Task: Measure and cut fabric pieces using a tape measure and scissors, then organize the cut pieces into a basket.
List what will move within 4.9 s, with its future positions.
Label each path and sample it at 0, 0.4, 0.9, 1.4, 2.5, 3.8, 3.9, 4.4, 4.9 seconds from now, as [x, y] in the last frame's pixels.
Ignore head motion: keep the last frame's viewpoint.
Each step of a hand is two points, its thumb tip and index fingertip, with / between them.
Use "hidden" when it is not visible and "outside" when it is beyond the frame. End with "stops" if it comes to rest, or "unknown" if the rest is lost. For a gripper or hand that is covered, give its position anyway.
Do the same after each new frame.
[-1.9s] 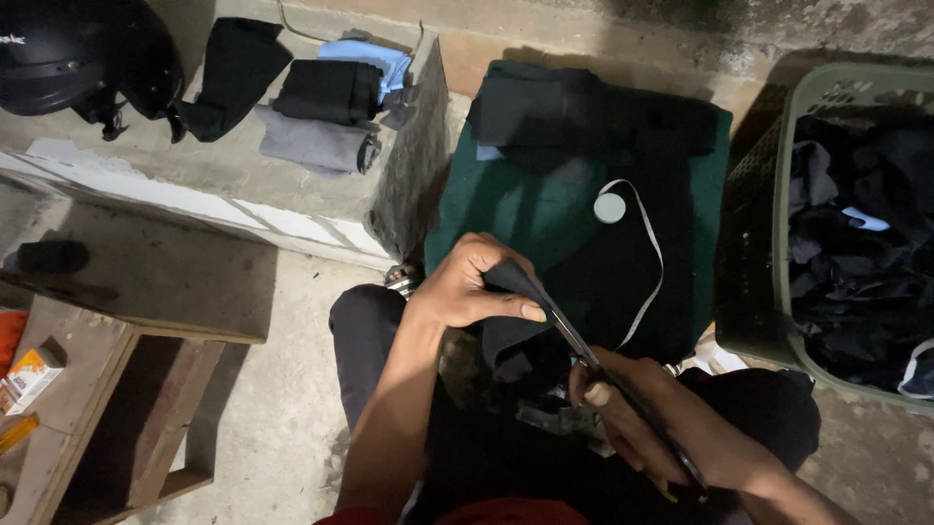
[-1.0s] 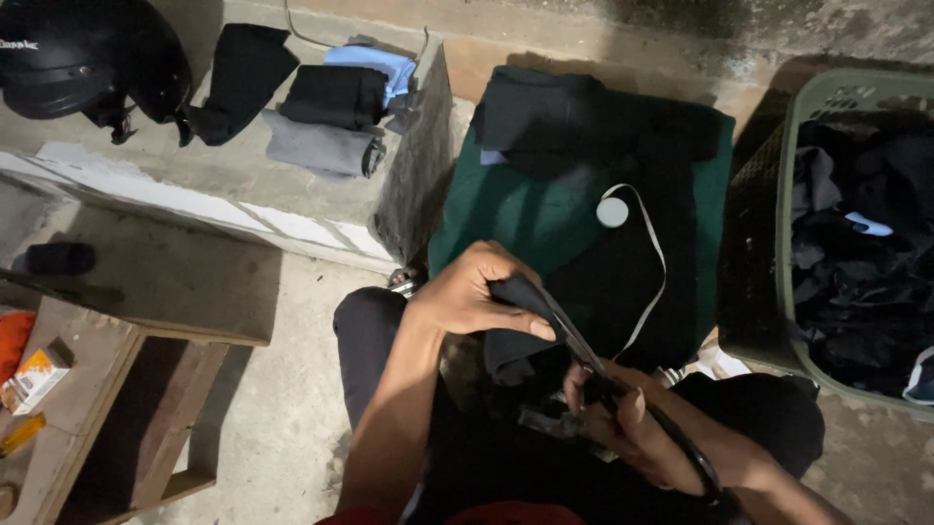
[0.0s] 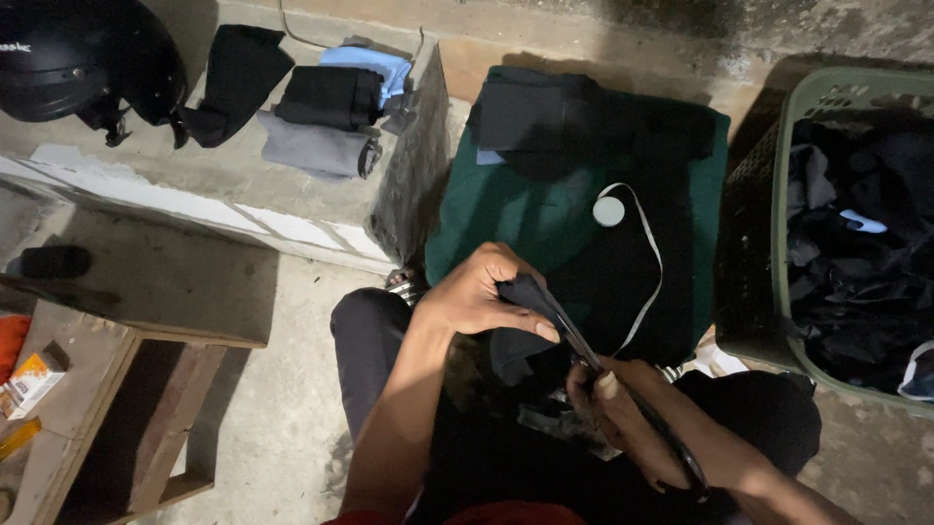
black-handled scissors: [601, 370] [602, 372] [601, 373] [604, 368] [614, 368] [615, 361] [613, 361] [616, 358] [566, 244]
long black fabric strip: [521, 338] [521, 339] [518, 338] [520, 339] [525, 333] [532, 345] [532, 344] [529, 344] [493, 313]
left hand: [554, 338]/[550, 324] [556, 337]/[549, 323] [551, 343]/[550, 330] [555, 339]/[546, 327] [551, 330]/[548, 316] [559, 346]/[570, 324] [559, 345]/[569, 325] [556, 334]/[512, 319] [494, 282]/[474, 303]
right hand: [599, 377]/[565, 410] [609, 395]/[579, 372] [618, 384]/[568, 410] [610, 370]/[561, 391] [614, 381]/[569, 394] [606, 356]/[564, 409] [608, 366]/[568, 393] [625, 379]/[570, 405] [557, 262]/[580, 255]

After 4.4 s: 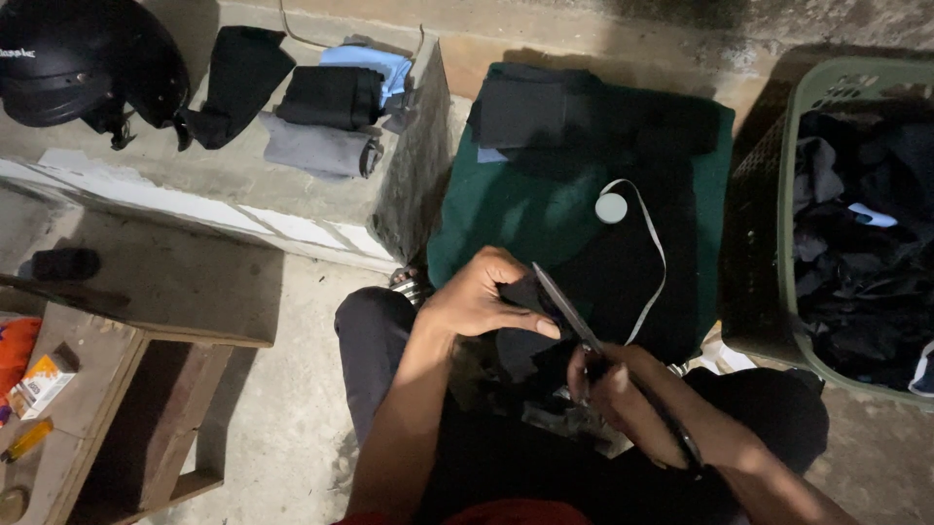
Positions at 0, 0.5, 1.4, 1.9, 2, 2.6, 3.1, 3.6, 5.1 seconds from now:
black-handled scissors: [604, 359] [565, 242] [522, 235] stops
long black fabric strip: [528, 343] [493, 311] [500, 277] [526, 286] [527, 290] [532, 302] [542, 308] stops
left hand: [555, 333]/[512, 318] [494, 281]/[474, 301] [499, 226]/[489, 263] [528, 238]/[522, 254] [521, 245]/[521, 263] [530, 270]/[518, 261] [536, 279]/[532, 257] [542, 276]/[542, 257] [536, 286]/[523, 271]
right hand: [622, 378]/[570, 403] [558, 259]/[582, 252] [522, 256]/[526, 228] [524, 262]/[542, 248] [530, 264]/[548, 252] [563, 272]/[575, 264] [563, 266]/[564, 254] [564, 269]/[567, 245] [575, 287]/[573, 270]

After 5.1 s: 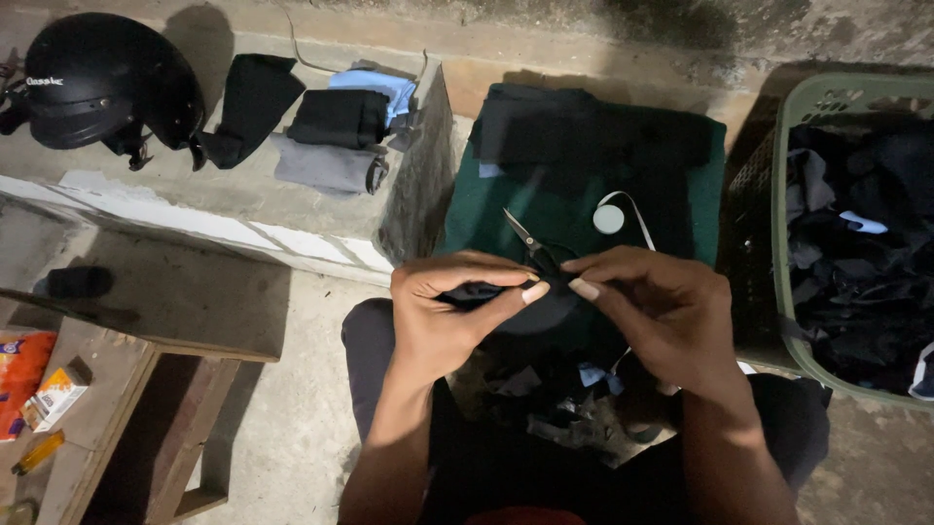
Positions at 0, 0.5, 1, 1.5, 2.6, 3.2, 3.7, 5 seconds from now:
long black fabric strip: [546, 316] [544, 310] [537, 309] [567, 262] [569, 142] [730, 227] [651, 263] [652, 281]
left hand: [540, 292]/[527, 277] [536, 278]/[514, 225] [533, 275]/[524, 228] [542, 309]/[474, 311] [507, 277]/[498, 258] [553, 337]/[552, 345] [599, 376]/[592, 379] [639, 377]/[632, 384]
right hand: [577, 293]/[575, 277] [569, 276]/[579, 248] [553, 273]/[552, 264] [580, 189]/[579, 176] unknown

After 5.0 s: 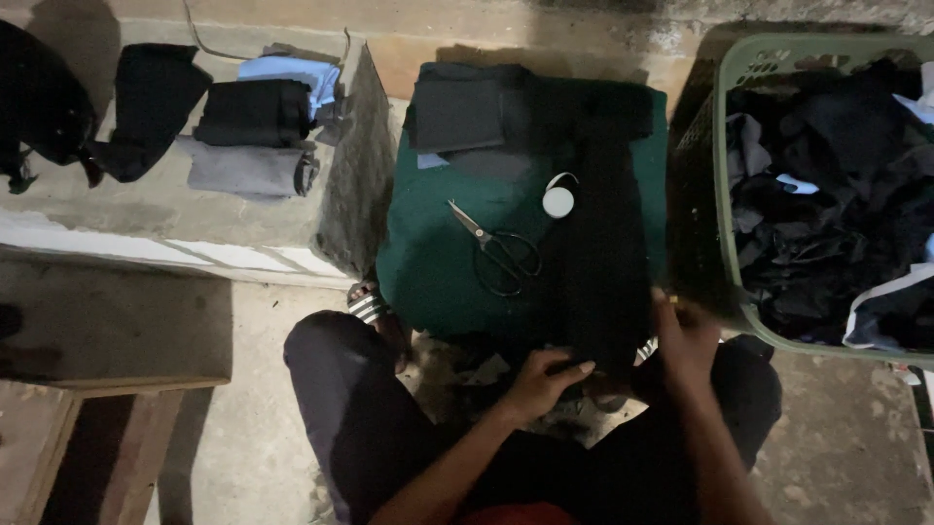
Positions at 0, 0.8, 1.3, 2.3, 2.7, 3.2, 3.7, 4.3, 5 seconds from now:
long black fabric strip: [607, 262] [698, 278] [757, 390] [597, 262] [630, 321] [640, 344] [597, 254] [601, 238] [601, 238]
small dark fabric piece: hidden hidden hidden hidden hidden hidden hidden [484, 264] [456, 326]
left hand: [602, 365]/[596, 371] [674, 250]/[667, 288] [674, 400]/[649, 456] [562, 185]/[566, 191] [579, 282]/[598, 292] [579, 281]/[604, 287] [563, 172]/[578, 179] [491, 267]/[488, 237] [466, 301]/[478, 299]
right hand: [652, 292]/[653, 310] [755, 279]/[766, 259] [877, 426]/[851, 364] [618, 195]/[635, 185] [676, 313]/[666, 298] [702, 303]/[704, 302] [625, 176]/[632, 182] [553, 231]/[563, 224] [500, 276]/[506, 263]

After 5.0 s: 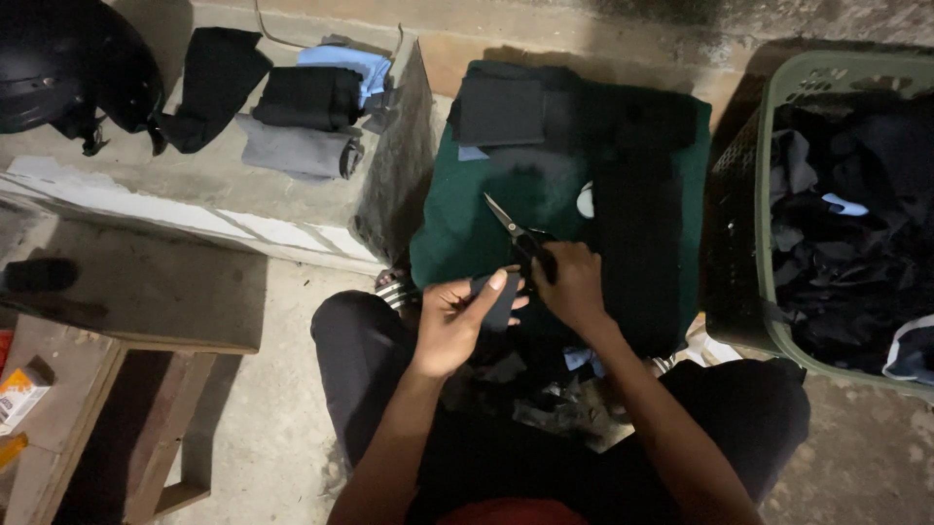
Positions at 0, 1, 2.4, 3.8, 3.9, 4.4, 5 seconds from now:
small dark fabric piece: [496, 299] hidden [827, 263] [825, 231] hidden hidden hidden
crumpled black cloth: hidden hidden [911, 301] outside outside outside outside
left hand: [508, 275]/[519, 276] [553, 375]/[543, 372] [807, 260]/[806, 244] [845, 245]/[835, 212] [872, 239]/[855, 189] [883, 124]/[830, 142] [869, 209]/[832, 184]
right hand: [536, 264]/[543, 252] [729, 255]/[728, 250] outside outside outside outside outside

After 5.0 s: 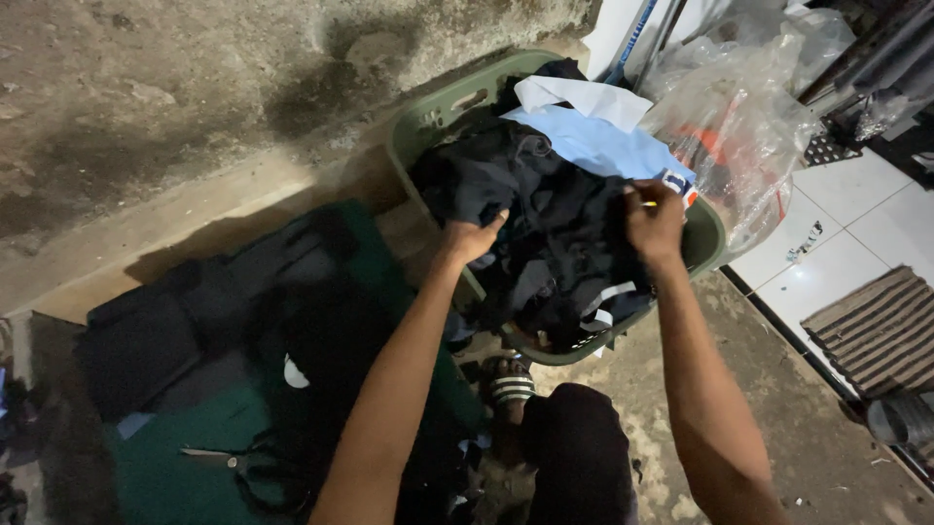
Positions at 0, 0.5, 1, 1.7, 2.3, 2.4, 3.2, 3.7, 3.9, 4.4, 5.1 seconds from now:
small dark fabric piece: hidden hidden hidden hidden hidden hidden hidden [469, 203] [473, 209] [349, 293] [236, 485]
crumpled black cloth: [591, 226] [617, 200] [588, 222] [585, 224] [577, 209] [576, 207] [561, 197] [536, 204] stops
black fabric offcut: hidden hidden hidden hidden hidden hidden [626, 230] [687, 116] [693, 97] [660, 213] [593, 266]
left hand: [505, 211]/[479, 201] [549, 239]/[519, 234] [576, 267]/[565, 253] [527, 206]/[533, 205] [530, 255]/[518, 201] [518, 249]/[512, 199] [502, 213]/[499, 196] [479, 206]/[476, 199] [487, 207]/[483, 197] [370, 281]/[369, 273] [264, 465]/[225, 468]
right hand: [630, 186]/[632, 187] [668, 139]/[673, 139] [603, 221]/[617, 206] [606, 265]/[639, 238] [544, 251]/[546, 244] [531, 251]/[533, 242] [615, 238]/[612, 241] [728, 112]/[723, 112] [740, 98]/[732, 89] [607, 223]/[628, 215] [320, 389]/[316, 357]

